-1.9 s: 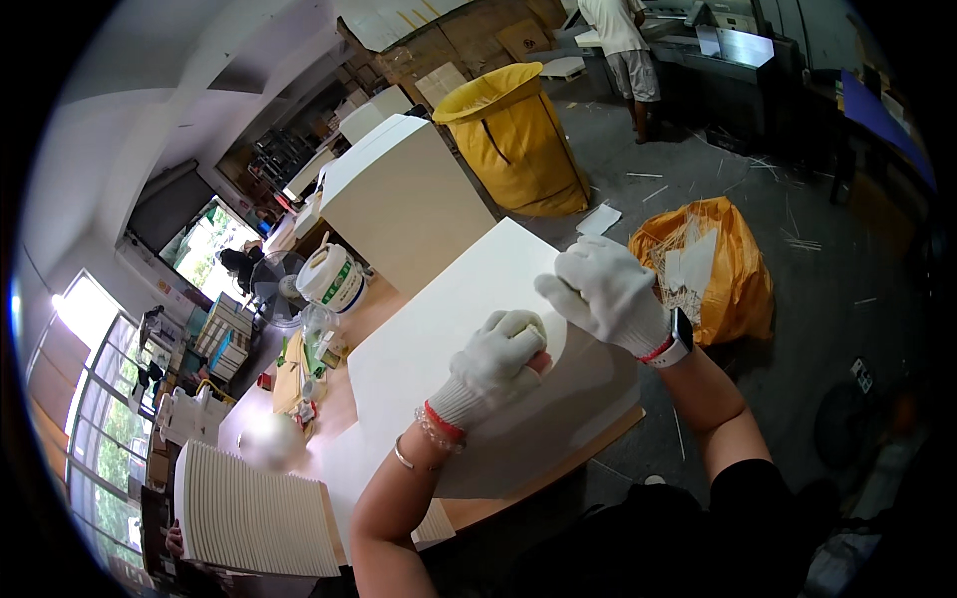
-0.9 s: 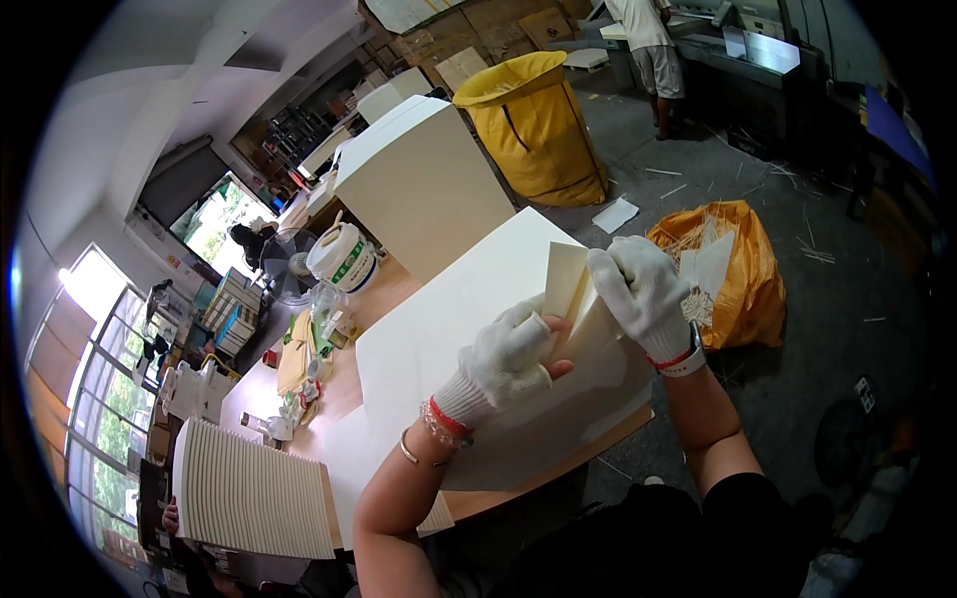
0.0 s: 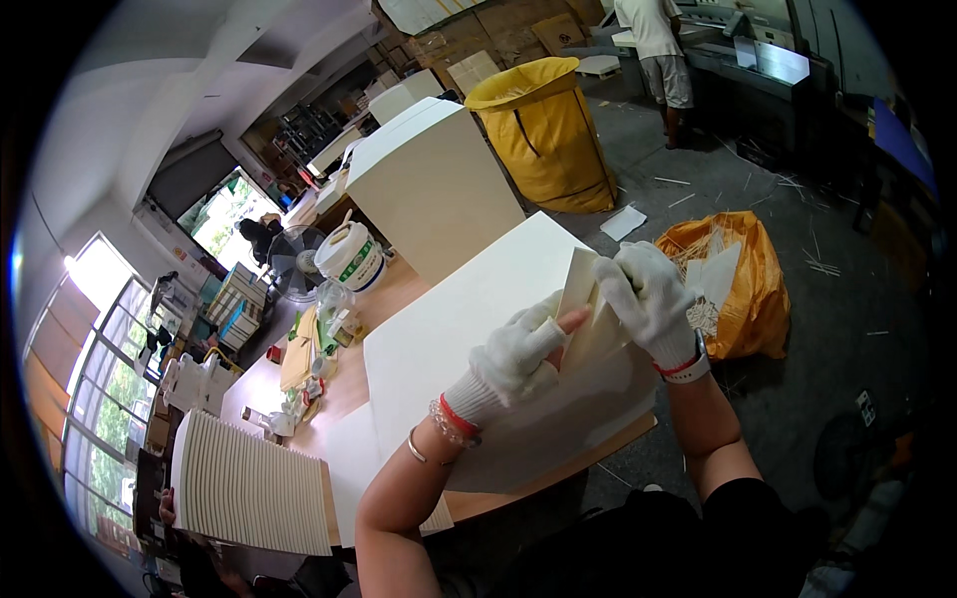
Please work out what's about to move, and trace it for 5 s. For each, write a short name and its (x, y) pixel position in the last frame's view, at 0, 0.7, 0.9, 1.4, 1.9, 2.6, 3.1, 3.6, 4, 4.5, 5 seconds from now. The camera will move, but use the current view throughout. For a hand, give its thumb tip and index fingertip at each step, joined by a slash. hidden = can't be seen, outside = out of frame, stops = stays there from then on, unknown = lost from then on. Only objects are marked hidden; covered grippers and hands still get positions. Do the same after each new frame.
batch of white paper sheets: (476, 314) (478, 313) (475, 315) (476, 314) (477, 314) (475, 315) (476, 317) (465, 335) (325, 287) (254, 349) (234, 403)
left hand: (559, 361)/(570, 333) (568, 357)/(580, 323) (563, 354)/(578, 321) (562, 354)/(581, 321) (563, 356)/(578, 316) (566, 360)/(577, 321) (569, 366)/(571, 327) (584, 343)/(583, 297) (337, 304)/(310, 259) (209, 359)/(194, 349) (272, 421)/(226, 406)
right hand: (605, 285)/(601, 267) (608, 278)/(601, 262) (609, 280)/(601, 261) (610, 278)/(602, 261) (610, 277)/(603, 264) (613, 270)/(609, 266) (612, 277)/(605, 258) (599, 340)/(590, 326) (553, 361)/(545, 338) (425, 483)/(414, 463) (385, 487)/(367, 446)

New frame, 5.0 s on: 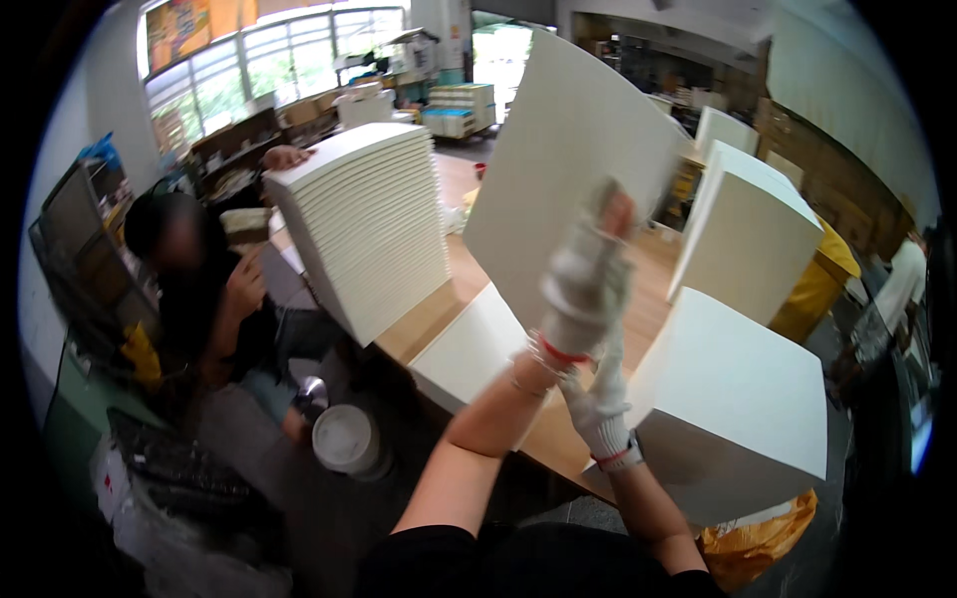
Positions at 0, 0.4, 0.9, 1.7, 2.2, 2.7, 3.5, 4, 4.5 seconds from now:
batch of white paper sheets: (568, 187) (523, 291) (501, 342) (498, 345) (496, 343) (502, 340) (500, 342) (501, 343) (521, 331)
left hand: (613, 250)/(621, 193) (564, 331)/(564, 298) (418, 373)/(422, 359) (413, 373)/(416, 365) (408, 373)/(416, 363) (401, 377)/(405, 364) (405, 378)/(408, 364) (405, 377)/(407, 362) (390, 368)/(388, 357)
right hand: (563, 385)/(592, 342) (536, 382)/(538, 371) (509, 431)/(527, 413) (510, 435)/(524, 418) (507, 437)/(522, 420) (500, 438)/(516, 422) (502, 438)/(517, 420) (502, 438)/(517, 420) (543, 484)/(544, 478)

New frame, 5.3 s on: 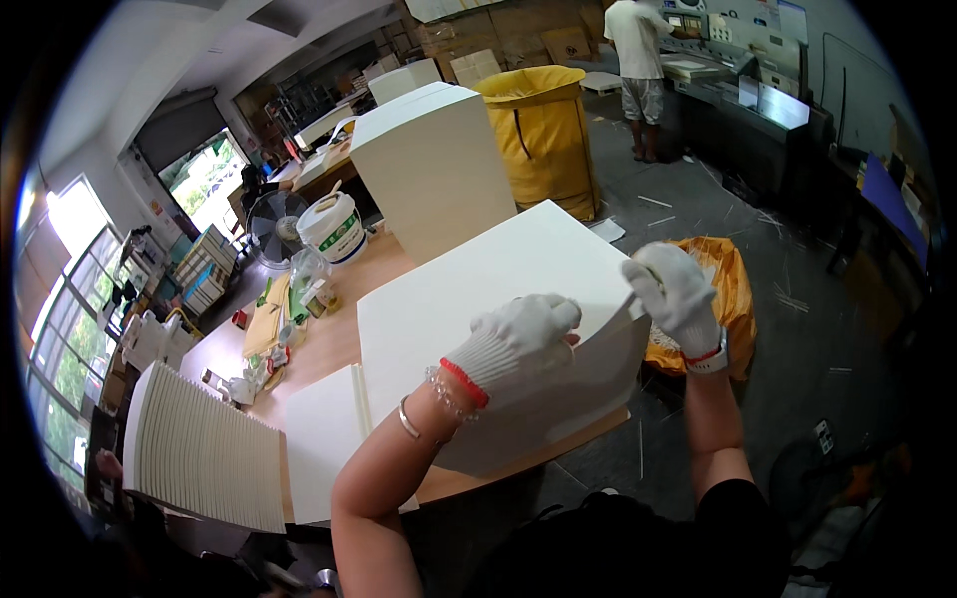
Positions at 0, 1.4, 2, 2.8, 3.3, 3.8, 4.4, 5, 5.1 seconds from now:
left hand: (558, 348)/(561, 335) (562, 340)/(574, 307) (563, 336)/(573, 313) (567, 338)/(586, 293) (563, 334)/(581, 294) (563, 334)/(575, 300) (562, 338)/(578, 297) (561, 338)/(572, 302) (558, 335)/(578, 295)
right hand: (623, 270)/(642, 280) (609, 268)/(610, 245) (606, 272)/(605, 243) (608, 269)/(611, 243) (609, 273)/(609, 248) (611, 269)/(613, 244) (609, 275)/(609, 246) (615, 271)/(609, 250) (632, 269)/(631, 252)

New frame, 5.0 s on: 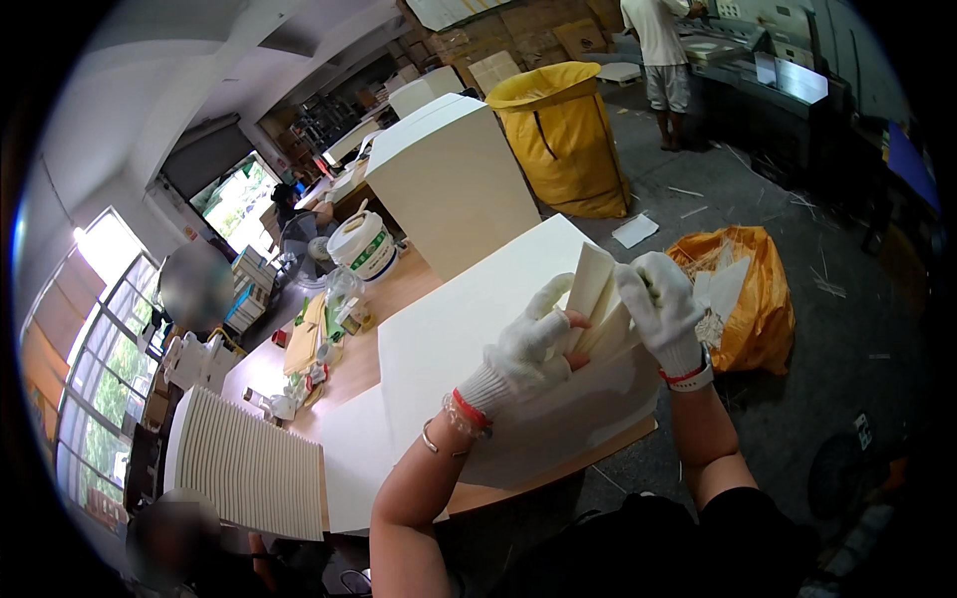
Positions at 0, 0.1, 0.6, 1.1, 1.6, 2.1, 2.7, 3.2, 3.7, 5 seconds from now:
batch of white paper sheets: (490, 314) (490, 312) (471, 317) (291, 313) (234, 350) (335, 385) (389, 451) (387, 450) (387, 455) (355, 449)
left hand: (576, 358)/(585, 322) (572, 355)/(591, 314) (568, 321)/(570, 283) (240, 361)/(208, 343) (217, 389)/(196, 379) (353, 421)/(322, 403) (360, 526)/(358, 530) (362, 526)/(355, 517) (360, 529)/(355, 524) (340, 493)/(326, 482)
right hand: (628, 288)/(620, 267) (645, 286)/(642, 269) (604, 330)/(594, 315) (434, 459)/(421, 440) (399, 475)/(377, 435) (419, 464)/(408, 451) (413, 482)/(414, 457) (434, 515)/(426, 489) (433, 515)/(429, 494) (537, 476)/(516, 461)

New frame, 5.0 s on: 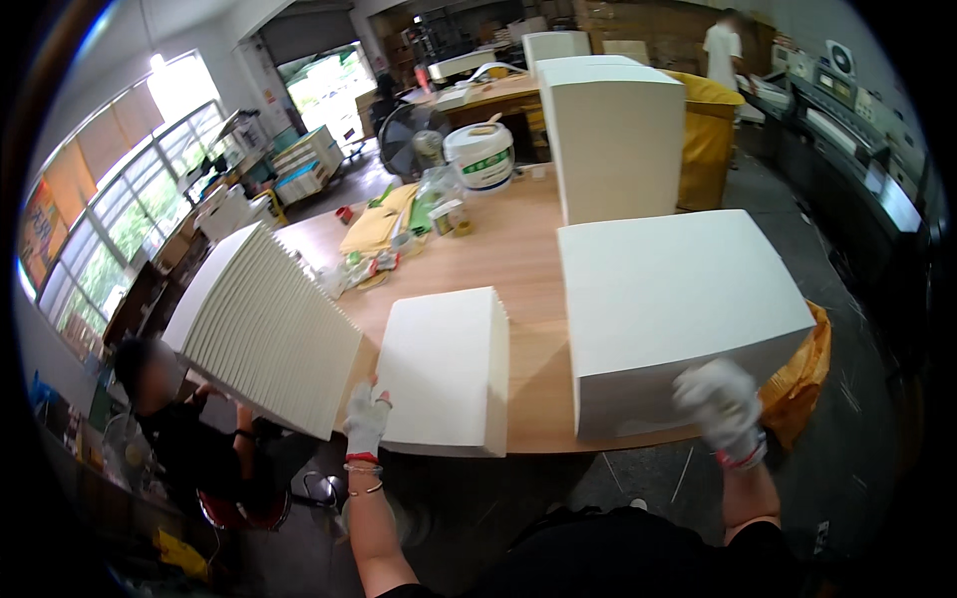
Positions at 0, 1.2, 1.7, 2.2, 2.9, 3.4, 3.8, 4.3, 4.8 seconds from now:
batch of white paper sheets: (676, 289) (683, 256) stops
left hand: (385, 397)/(371, 381) (739, 327)/(734, 304) (740, 327)/(755, 297) (741, 334)/(757, 304) (737, 326)/(763, 298) (730, 324)/(764, 301) (729, 323)/(759, 300) (733, 328)/(757, 299) (735, 331)/(760, 297)
right hand: (701, 418)/(691, 399) (795, 270)/(793, 273) (790, 278)/(793, 267) (788, 282)/(796, 257) (792, 274)/(791, 266) (794, 270)/(790, 273) (796, 273)/(790, 277) (796, 278)/(794, 264) (795, 272)/(795, 284)

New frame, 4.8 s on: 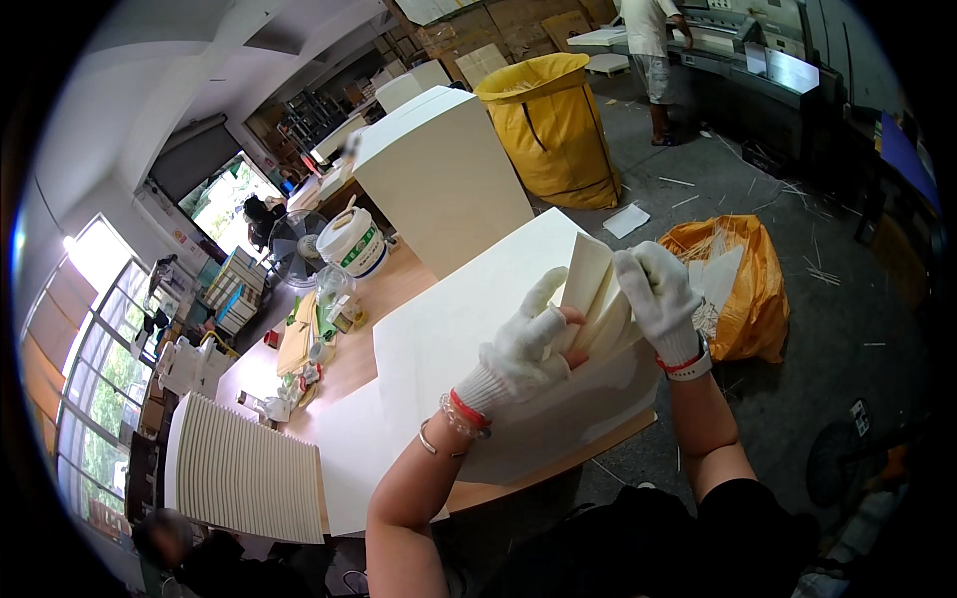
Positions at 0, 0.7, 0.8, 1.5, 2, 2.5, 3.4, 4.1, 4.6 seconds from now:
batch of white paper sheets: (484, 311) (477, 314) (476, 312) (299, 287) (225, 381) (326, 417) (363, 463) (349, 461) (349, 461)
left hand: (575, 358)/(586, 313) (574, 349)/(585, 308) (579, 346)/(583, 298) (259, 329)/(218, 299) (196, 399)/(173, 389) (365, 416)/(333, 395) (354, 532)/(353, 522) (332, 469)/(315, 454) (578, 369)/(574, 355)
right hand: (618, 267)/(633, 275) (632, 277)/(633, 253) (609, 327)/(605, 311) (429, 476)/(418, 453) (406, 475)/(377, 445) (406, 456)/(398, 441) (425, 511)/(420, 496) (536, 407)/(526, 396) (644, 298)/(663, 292)

